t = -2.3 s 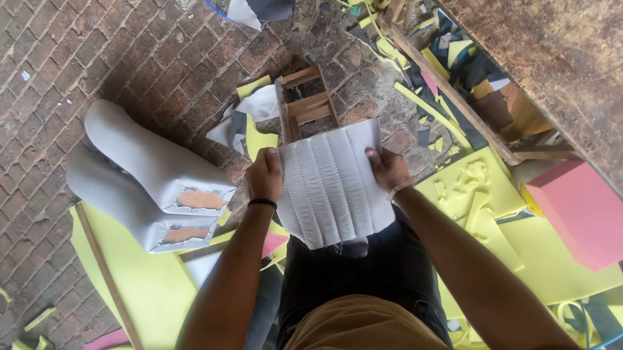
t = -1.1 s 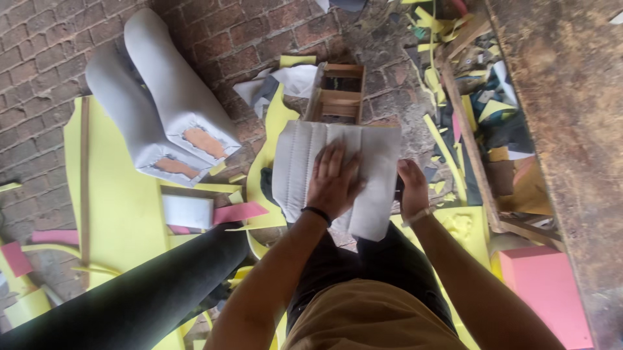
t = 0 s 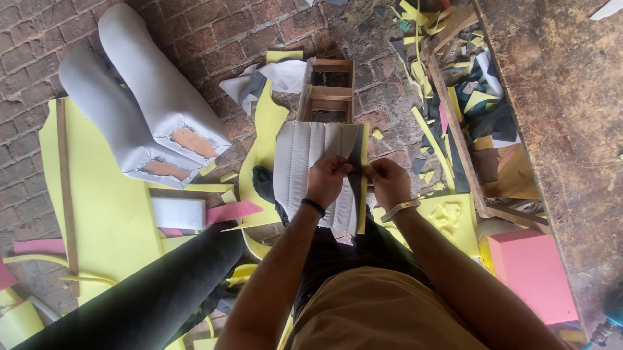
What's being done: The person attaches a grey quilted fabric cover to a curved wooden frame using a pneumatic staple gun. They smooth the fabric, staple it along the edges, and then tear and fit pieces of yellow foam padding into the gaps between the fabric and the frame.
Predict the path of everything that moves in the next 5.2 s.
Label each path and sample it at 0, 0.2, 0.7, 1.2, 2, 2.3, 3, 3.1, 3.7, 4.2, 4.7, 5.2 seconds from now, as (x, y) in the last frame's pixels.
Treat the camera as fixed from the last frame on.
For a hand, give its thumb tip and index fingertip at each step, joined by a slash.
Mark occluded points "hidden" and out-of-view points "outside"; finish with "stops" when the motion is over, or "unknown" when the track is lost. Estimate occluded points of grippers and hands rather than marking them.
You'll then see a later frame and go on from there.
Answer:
grey quilted fabric cover: (316, 175) (318, 173) (314, 180) (315, 173) (321, 161) (322, 159) (315, 156) (318, 152) (323, 155) (327, 155) (320, 153) (321, 152)
yellow foam strip: (364, 170) (367, 168) (360, 175) (365, 154) (369, 157) (372, 156) (368, 143) (371, 139) (378, 143) (379, 145) (372, 147) (373, 150)
left hand: (349, 167)/(348, 166) (351, 163)/(349, 164) (353, 157)/(354, 156) (342, 151)/(345, 153) (363, 197)/(350, 192) (347, 184)/(347, 183) (351, 174)/(355, 176) (353, 173)/(357, 174) (344, 169)/(345, 166) (356, 174)/(359, 176) (341, 193)/(341, 195) (331, 182)/(334, 181)
right hand: (366, 168)/(365, 170) (371, 164)/(369, 167) (359, 158)/(366, 161) (374, 146)/(372, 154) (358, 181)/(362, 175) (363, 173)/(366, 175) (356, 180)/(361, 183) (359, 175)/(360, 180) (368, 173)/(364, 179) (361, 197)/(360, 205) (346, 194)/(343, 197) (354, 197)/(347, 193)

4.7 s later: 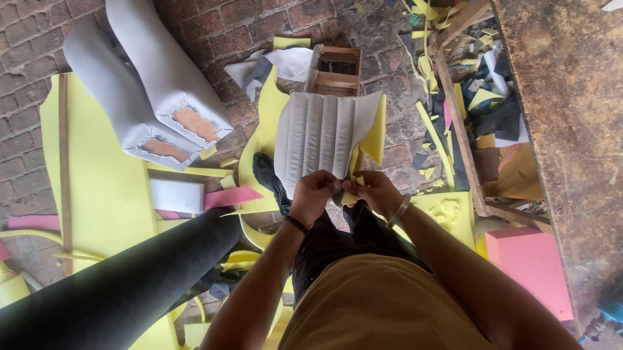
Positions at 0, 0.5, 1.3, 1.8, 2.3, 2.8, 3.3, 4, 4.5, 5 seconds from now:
grey quilted fabric cover: (321, 141) (322, 140) (315, 138) (306, 143) (313, 144) (318, 144) (314, 150) (307, 147) (308, 142) (307, 140)
yellow foam strip: (374, 136) (375, 139) (363, 123) (343, 113) (352, 115) (391, 65) hidden hidden hidden hidden
left hand: (341, 182)/(341, 185) (331, 171)/(334, 171) (297, 164)/(307, 163) (340, 158)/(327, 141) (334, 153)/(330, 149) (333, 153)/(331, 150) (341, 152)/(331, 138) (343, 132)/(331, 127) (344, 126)/(331, 119) (340, 124)/(327, 118)
right hand: (347, 184)/(343, 187) (354, 187)/(347, 183) (398, 154)/(403, 135) (349, 123)/(340, 117) (360, 105)/(357, 84) (403, 39)/(404, 44) (383, 132)/(396, 141) (332, 162)/(335, 154) (332, 225)/(335, 224) (323, 174)/(333, 163)

